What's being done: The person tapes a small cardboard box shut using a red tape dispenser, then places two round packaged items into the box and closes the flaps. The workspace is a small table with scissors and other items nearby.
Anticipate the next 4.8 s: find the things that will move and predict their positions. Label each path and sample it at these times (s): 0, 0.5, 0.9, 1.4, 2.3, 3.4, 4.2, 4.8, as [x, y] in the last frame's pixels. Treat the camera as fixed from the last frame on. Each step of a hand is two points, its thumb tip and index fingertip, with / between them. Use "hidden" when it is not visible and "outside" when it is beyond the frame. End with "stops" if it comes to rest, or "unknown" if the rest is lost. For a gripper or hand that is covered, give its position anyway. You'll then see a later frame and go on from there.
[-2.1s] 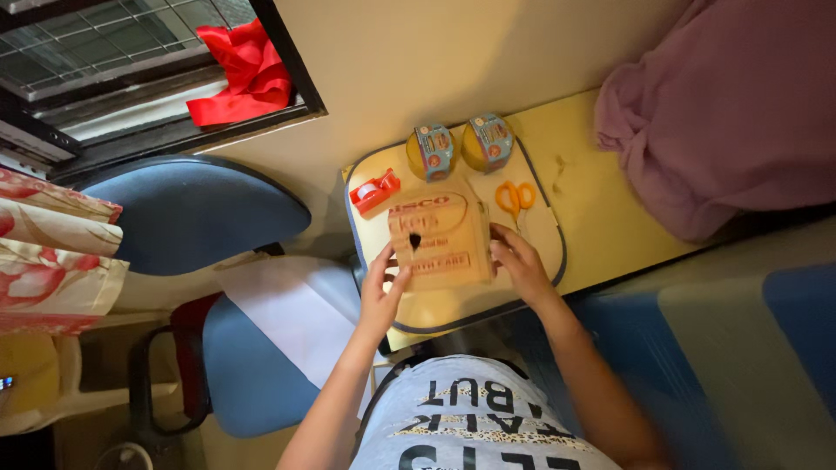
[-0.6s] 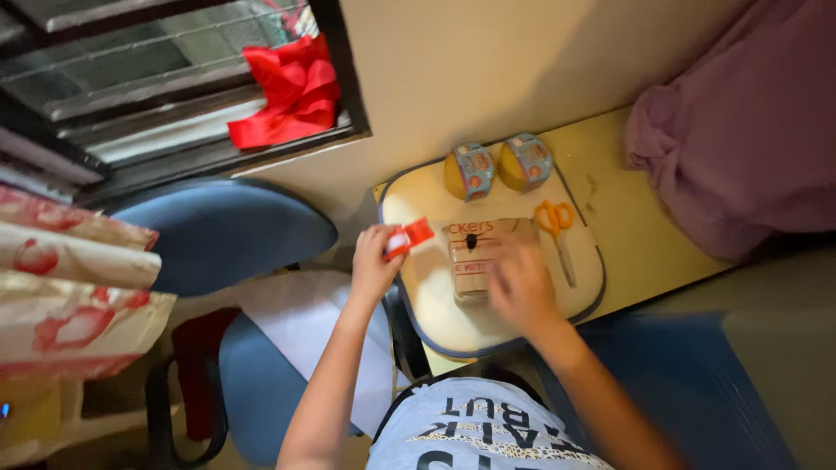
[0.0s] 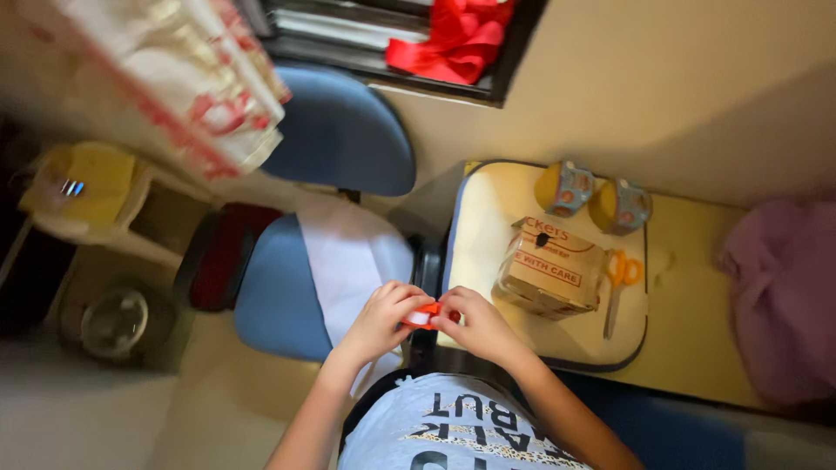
small cardboard box: [550, 270] [550, 270] [550, 270] [550, 270] [550, 270] [550, 270] [574, 276] [576, 276]
red tape dispenser: [428, 316] [440, 356] [456, 370] [453, 348] [486, 204] [497, 204] stops
strip of clear tape: hidden hidden [488, 355] [481, 343] [506, 303] [519, 294] [551, 307] [539, 301]
left hand: [416, 326]/[429, 301] [417, 364]/[433, 340] [426, 377]/[448, 347] [429, 355]/[445, 325] [475, 217]/[477, 188] [516, 288]/[516, 282] [557, 303]/[560, 292] [544, 297]/[556, 232]
right hand: [435, 323]/[447, 323] [455, 348]/[460, 354] [502, 365]/[502, 374] [493, 345]/[498, 350] [511, 314]/[507, 310] [522, 307]/[524, 310] [545, 317]/[536, 322] [537, 313]/[533, 321]

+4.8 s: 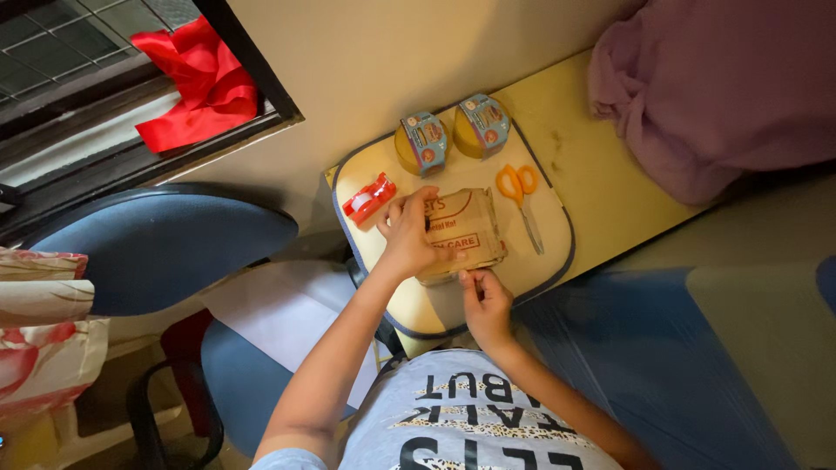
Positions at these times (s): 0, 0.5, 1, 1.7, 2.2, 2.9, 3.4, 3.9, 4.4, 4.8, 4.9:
red tape dispenser: [370, 200] [370, 200] [370, 200] [376, 236] [360, 296] [313, 307] [373, 231] [376, 217] stops
strip of clear tape: hidden hidden hidden hidden hidden [375, 292] [419, 258] [422, 255] [438, 266] [451, 263] [451, 260]
left hand: [458, 257]/[433, 191] [453, 250]/[430, 189] [402, 203]/[379, 166] [366, 255]/[351, 231] [352, 316]/[336, 279] [302, 323]/[285, 289] [363, 242]/[343, 229] [377, 257]/[367, 231] [417, 271]/[410, 272] [429, 270]/[422, 271] [431, 266]/[424, 270]
right hand: [463, 274]/[465, 282] [457, 273]/[471, 282] [459, 297]/[472, 296] [407, 329]/[409, 323] [378, 300]/[369, 279] [400, 296]/[404, 293] [431, 252]/[429, 255] [439, 258]/[453, 261] [463, 267]/[464, 259] [474, 257]/[484, 229] [474, 256]/[488, 226]

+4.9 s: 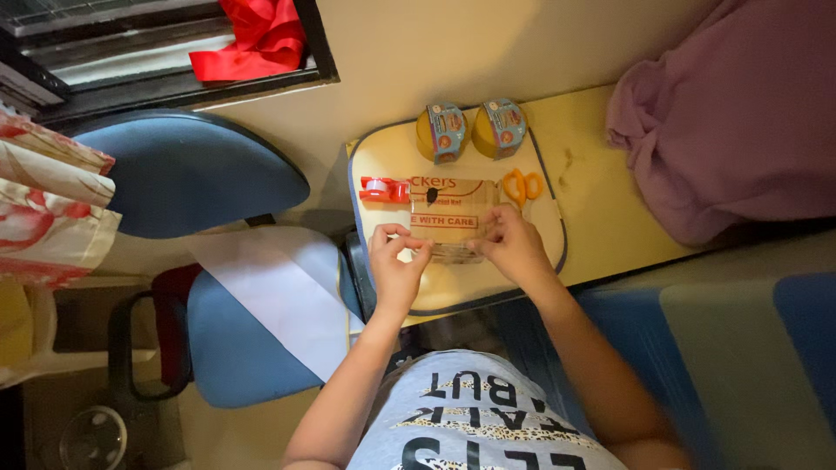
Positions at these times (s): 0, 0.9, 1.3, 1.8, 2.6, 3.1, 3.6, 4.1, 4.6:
small cardboard box: [453, 218] [455, 222] [456, 217] [455, 218] [454, 222] [454, 220] [449, 223] [447, 225] [449, 235]
left hand: [429, 245]/[422, 247] [431, 246]/[416, 246] [439, 253]/[444, 248] [444, 253]/[443, 246] [426, 263]/[425, 235] [412, 257]/[406, 223] [395, 250]/[398, 216] [405, 225]/[407, 202] [451, 181]/[460, 173]
right hand: [470, 245]/[489, 221] [466, 249]/[483, 237] [461, 261]/[453, 251] [462, 255]/[462, 245] [486, 286]/[482, 263] [507, 245]/[494, 228] [510, 229]/[502, 204] [481, 256]/[503, 218] [462, 279]/[489, 242]

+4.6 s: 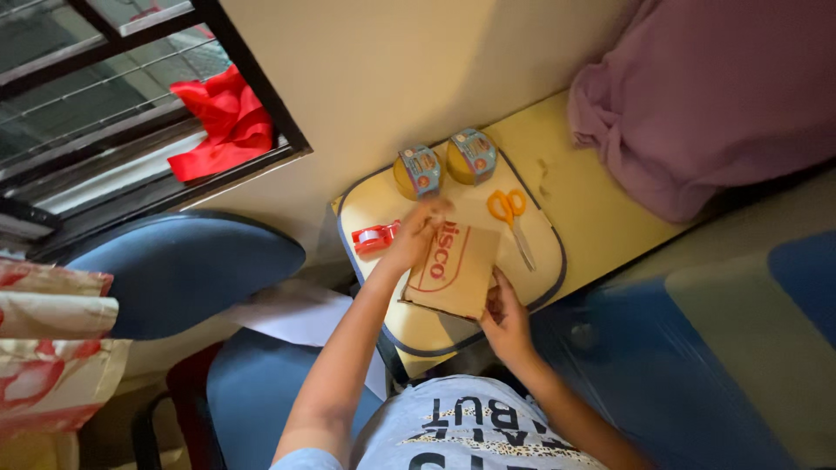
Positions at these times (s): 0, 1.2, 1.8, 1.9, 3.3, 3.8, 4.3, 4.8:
small cardboard box: [452, 268] [469, 252] [465, 249] [464, 249] [464, 244] [463, 247] [457, 250] [457, 269]
left hand: [442, 215]/[449, 205] [424, 273]/[402, 231] [422, 228]/[417, 221] [420, 225]/[418, 221] [421, 210]/[425, 214] [448, 228]/[438, 194] [441, 221]/[439, 212] [435, 235]/[439, 225]
right hand: [474, 307]/[492, 265] [510, 232]/[502, 194] [491, 202]/[485, 194] [488, 198]/[484, 195] [486, 188]/[482, 195] [473, 223]/[475, 190] [470, 218]/[475, 202] [452, 229]/[446, 220]

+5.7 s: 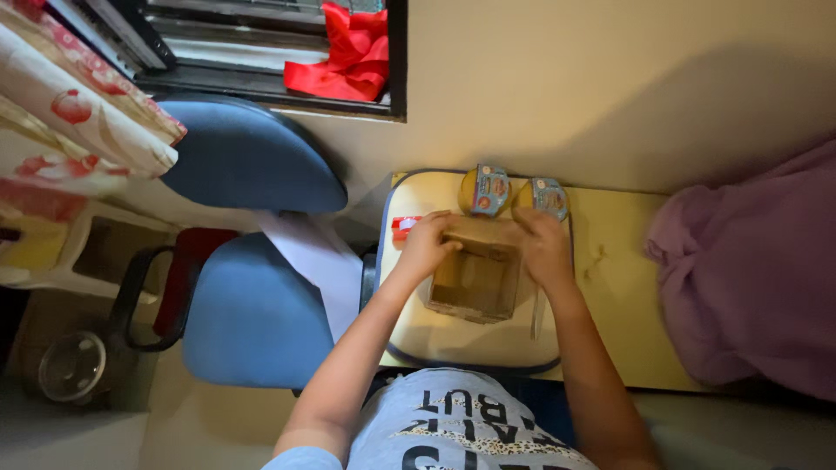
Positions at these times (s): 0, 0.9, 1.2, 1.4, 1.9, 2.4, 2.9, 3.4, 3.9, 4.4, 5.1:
round yellow package with blue label: [542, 201] [544, 203] [540, 210] [512, 245] [485, 263] [471, 266] [465, 270] [465, 269] [470, 271] [470, 271] [477, 281]
left hand: [457, 240]/[455, 221] [491, 203]/[492, 192] [485, 192]/[484, 187] [478, 224]/[479, 216] [447, 244]/[459, 246] [451, 302]/[425, 256] [454, 304]/[433, 261] [453, 300]/[433, 259] [453, 295]/[434, 260] [454, 295]/[437, 260] [445, 253]/[449, 232]
right hand: [521, 231]/[519, 211] [520, 217]/[575, 197] [530, 243]/[572, 190] [515, 281]/[539, 205] [490, 304]/[496, 224] [483, 303]/[485, 239] [489, 305]/[472, 242] [474, 278]/[461, 233] [475, 302]/[486, 262] [480, 287]/[470, 243] [513, 250]/[527, 237]

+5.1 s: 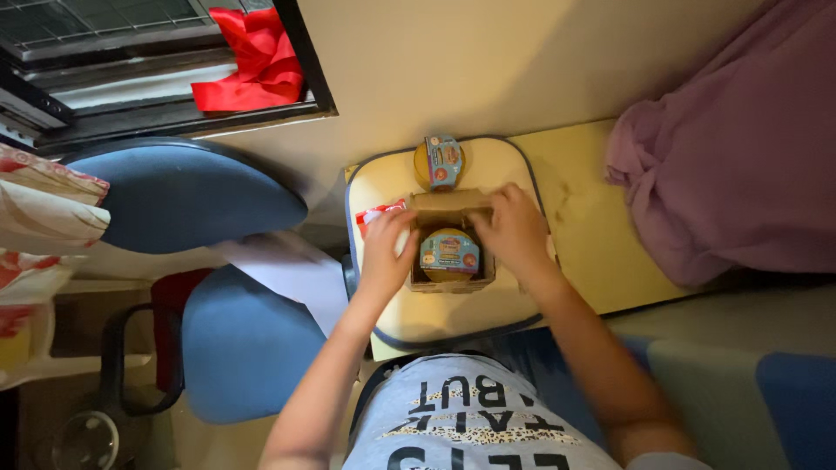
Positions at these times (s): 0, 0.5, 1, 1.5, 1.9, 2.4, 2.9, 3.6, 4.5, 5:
round yellow package with blue label: [439, 163] [439, 163] [442, 162] [446, 160] [472, 132] [456, 234] [446, 240] [449, 247] [449, 247] hidden
left hand: [412, 238]/[410, 216] [447, 214]/[449, 213] [429, 171]/[432, 164] [430, 182]/[427, 131] [440, 165]/[441, 120] [445, 267]/[423, 226] [439, 268]/[425, 242] [409, 215]/[411, 213] [415, 235]/[419, 217] [443, 241]/[434, 210]
right hand: [478, 218]/[489, 201] [478, 221]/[474, 213] [479, 190]/[468, 170] [458, 172]/[461, 173] [498, 131]/[498, 119] [472, 209]/[472, 214] [454, 228]/[464, 211] [492, 204]/[503, 197] [513, 207]/[488, 209] [463, 248]/[460, 220]

